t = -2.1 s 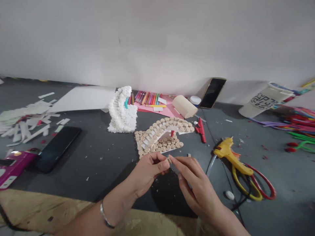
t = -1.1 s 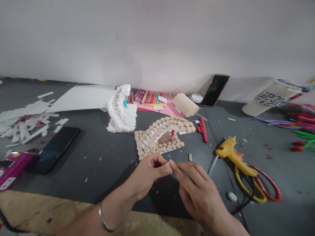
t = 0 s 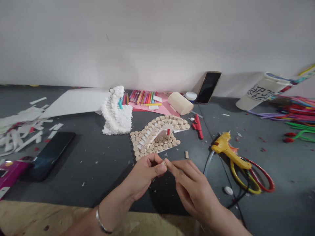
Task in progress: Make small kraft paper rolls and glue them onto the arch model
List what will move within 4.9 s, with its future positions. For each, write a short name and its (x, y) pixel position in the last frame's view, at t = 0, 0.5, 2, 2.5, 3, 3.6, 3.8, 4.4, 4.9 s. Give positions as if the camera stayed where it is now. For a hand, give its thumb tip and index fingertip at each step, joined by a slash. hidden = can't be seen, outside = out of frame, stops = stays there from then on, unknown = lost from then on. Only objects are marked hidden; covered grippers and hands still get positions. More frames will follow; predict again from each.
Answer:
small kraft paper roll: (164, 163) (165, 163) (165, 169) (163, 165) (164, 156) (163, 157) (166, 158) (169, 167) (173, 174)
left hand: (169, 165)/(160, 167) (168, 165)/(161, 166) (173, 171)/(163, 170) (168, 166)/(165, 164) (167, 159)/(163, 158) (165, 157)/(161, 160) (167, 160)/(162, 159) (174, 170)/(168, 168) (174, 178)/(170, 174)
right hand: (180, 178)/(163, 160) (181, 175)/(165, 162) (174, 169)/(169, 168) (176, 167)/(167, 164) (187, 157)/(177, 155) (188, 158)/(178, 155) (180, 162)/(174, 159) (175, 164)/(172, 164) (177, 171)/(176, 170)

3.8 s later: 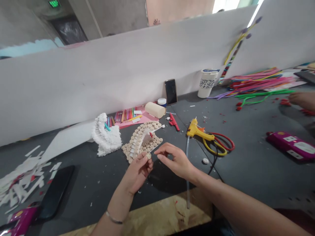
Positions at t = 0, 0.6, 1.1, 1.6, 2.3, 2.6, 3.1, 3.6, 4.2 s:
small kraft paper roll: (149, 156) (153, 161) (156, 165) (157, 166) (156, 163) (156, 163) (155, 162) (150, 157) (150, 158)
left hand: (149, 156)/(147, 158) (155, 162)/(154, 163) (157, 167)/(156, 167) (158, 168)/(156, 168) (158, 163)/(156, 164) (158, 163)/(155, 164) (157, 163)/(155, 164) (151, 157)/(150, 158) (154, 160)/(151, 157)
right hand: (160, 155)/(155, 154) (157, 158)/(156, 159) (156, 161)/(159, 161) (157, 163)/(159, 162) (159, 159)/(156, 161) (158, 160)/(157, 161) (158, 161)/(157, 161) (160, 154)/(160, 153) (166, 143)/(165, 146)

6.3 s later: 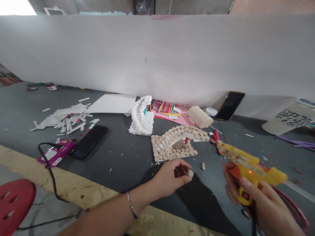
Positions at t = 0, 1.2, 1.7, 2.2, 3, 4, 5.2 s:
small kraft paper roll: (190, 173) (184, 158) (185, 159) (184, 159) (184, 157) (182, 155) (173, 147)
yellow hot glue gun: (251, 170) (218, 183) (217, 183) (217, 185) (216, 186) (233, 173) (235, 174)
left hand: (192, 179)/(191, 171) (188, 160)/(184, 157) (189, 159)/(185, 157) (187, 159)/(185, 157) (186, 159)/(184, 157) (185, 155)/(182, 155) (175, 149)/(171, 144)
right hand: (236, 175)/(227, 173) (213, 192)/(205, 197) (205, 189)/(208, 199) (201, 190)/(208, 199) (201, 190)/(206, 197) (225, 170)/(217, 186) (252, 197)/(245, 184)

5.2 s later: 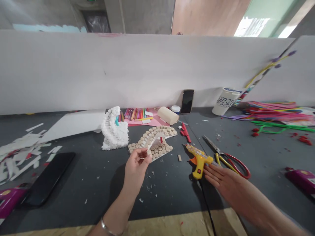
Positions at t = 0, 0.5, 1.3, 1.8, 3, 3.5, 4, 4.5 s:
small kraft paper roll: (149, 153) (141, 148) (130, 153) (142, 155) hidden hidden hidden hidden
arch model covered in kraft paper rolls: (152, 142) (152, 142) (150, 148) (152, 146) (155, 147) (156, 147) (157, 145) (157, 144)
left hand: (151, 154)/(147, 150) (143, 150)/(135, 146) (132, 153)/(126, 152) (143, 158)/(138, 155) (156, 153)/(154, 149) (158, 151)/(155, 147) (158, 152)/(158, 147) (162, 151)/(158, 148)
right hand: (217, 173)/(210, 164) (178, 157)/(175, 149) (164, 150)/(165, 153) (167, 149)/(169, 142) (169, 157)/(170, 148) stops

